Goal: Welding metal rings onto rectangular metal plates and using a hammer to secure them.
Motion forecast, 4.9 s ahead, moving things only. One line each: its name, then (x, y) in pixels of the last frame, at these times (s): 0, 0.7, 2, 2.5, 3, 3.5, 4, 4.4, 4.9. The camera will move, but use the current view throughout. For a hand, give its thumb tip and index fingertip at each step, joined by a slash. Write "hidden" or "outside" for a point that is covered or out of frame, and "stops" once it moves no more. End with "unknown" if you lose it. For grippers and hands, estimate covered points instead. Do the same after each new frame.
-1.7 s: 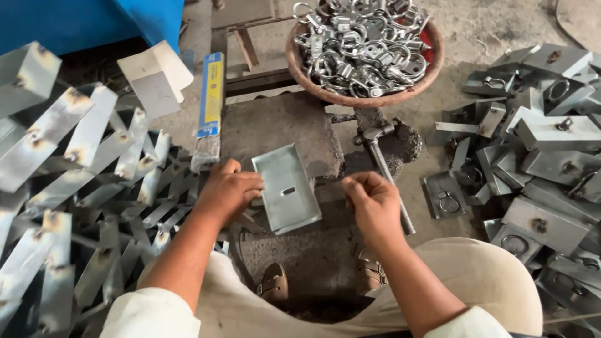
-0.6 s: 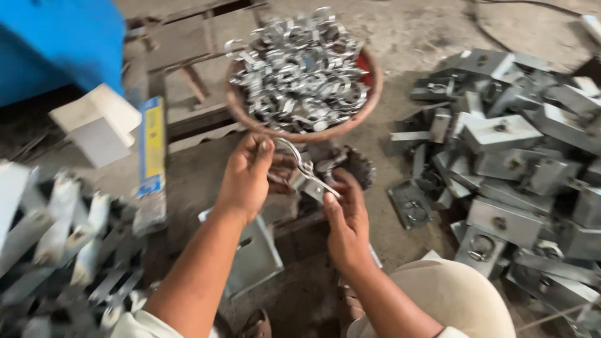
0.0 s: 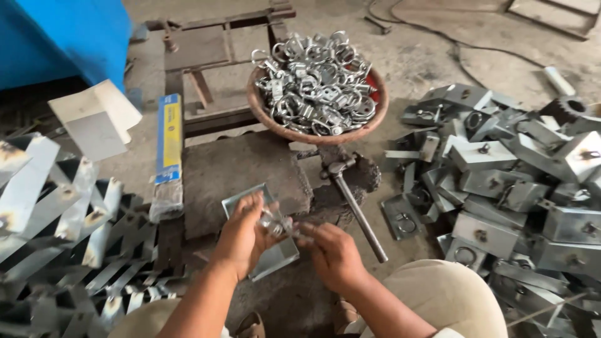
metal ring with bracket: (274, 222) (268, 212) hidden hidden (282, 222) (254, 217) (257, 234) (247, 222) (253, 221)
right hand: (312, 239)/(303, 223) (334, 47)/(357, 37) (314, 52)/(321, 49) (284, 100)/(299, 94) (288, 103)/(297, 81) (279, 258)/(279, 250) (284, 267)/(281, 258) (346, 217)/(359, 198) (341, 237)/(351, 198)

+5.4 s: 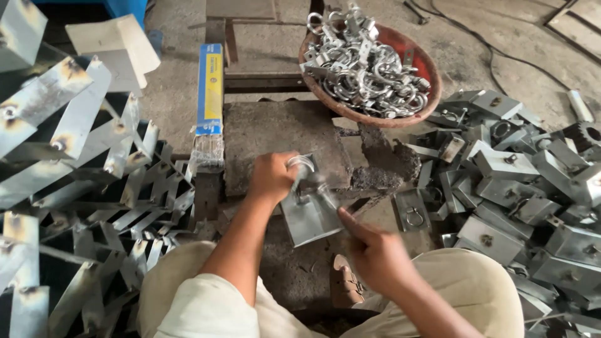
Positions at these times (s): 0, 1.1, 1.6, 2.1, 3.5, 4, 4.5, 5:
rectangular metal tray plate: (310, 207) (308, 191) (286, 160) (283, 151) stops
metal ring with bracket: (302, 173) (297, 169) (288, 156) (282, 147) (280, 143) stops
steel-handled hammer: (329, 200) (385, 164) (378, 164) (384, 170) stops
left hand: (299, 166)/(298, 152) (288, 156)/(282, 151) (287, 170)/(282, 159) (278, 145)/(276, 143) (271, 142)/(272, 139) stops
right hand: (359, 240)/(361, 224) (399, 195)/(399, 167) (382, 189)/(385, 169) (533, 258)/(527, 268) (363, 239)/(389, 211) (356, 235)/(380, 204) (357, 235)/(378, 205) (354, 237)/(383, 208)

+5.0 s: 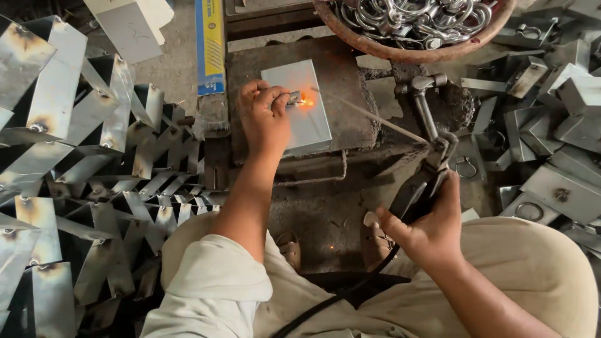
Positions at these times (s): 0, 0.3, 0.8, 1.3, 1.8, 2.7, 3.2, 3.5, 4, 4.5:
rectangular metal tray plate: (298, 107) (298, 107) (298, 107) (298, 107) (298, 107) (298, 107) (298, 107) (296, 114) (290, 111) (313, 118)
metal ring with bracket: (294, 98) (295, 97) (296, 98) (298, 99) (302, 97) (302, 97) (302, 97) (296, 106) (312, 115) (309, 139)
welding electrode holder with rod: (421, 182) (414, 180) (413, 179) (430, 181) (429, 171) (427, 168) (469, 164) (473, 168) (501, 182) (499, 181)
left hand: (286, 97)/(285, 94) (285, 96)/(285, 93) (278, 102)/(283, 92) (287, 95)/(283, 90) (292, 96)/(276, 86) (274, 93)/(269, 86) (261, 95)/(254, 87) (325, 147)/(271, 131) (292, 141)/(291, 138) (270, 176)/(345, 162)
right hand: (383, 209)/(422, 173) (377, 212)/(410, 173) (378, 211)/(418, 152) (385, 206)/(422, 175) (393, 200)/(423, 167) (391, 199)/(420, 164) (438, 181)/(465, 147) (456, 177)/(477, 147) (505, 171)/(515, 162) (505, 169)/(509, 154)

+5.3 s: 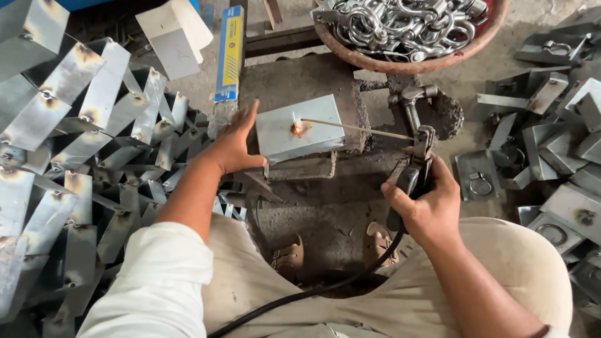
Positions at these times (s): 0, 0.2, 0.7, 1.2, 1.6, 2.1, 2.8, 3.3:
metal ring with bracket: (298, 125) hidden hidden hidden (279, 147) (279, 147) hidden hidden
welding electrode holder with rod: (413, 174) (405, 170) (407, 167) (405, 163) (415, 187) (269, 265) (266, 249) (266, 246)
left hand: (262, 166)/(255, 101) (255, 150)/(231, 95) (211, 129)/(183, 90) (201, 122)/(169, 91) (321, 262)/(328, 236) (315, 272)/(321, 260) (305, 274)/(313, 254) (303, 272)/(309, 250)
right hand: (387, 187)/(407, 155) (383, 183)/(402, 152) (383, 180)/(402, 151) (377, 179)/(397, 149) (404, 198)/(420, 173) (269, 283)/(265, 237) (266, 266)/(265, 221) (267, 263)/(264, 219)

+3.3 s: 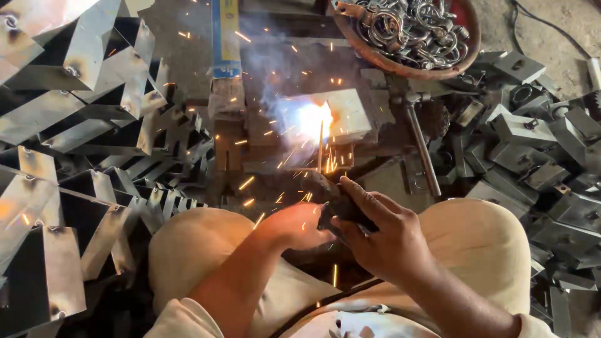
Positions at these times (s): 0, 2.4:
rectangular metal tray plate: (325, 117) (395, 94)
left hand: (332, 239)/(329, 219) (355, 121)/(401, 74)
right hand: (338, 222)/(344, 177) outside

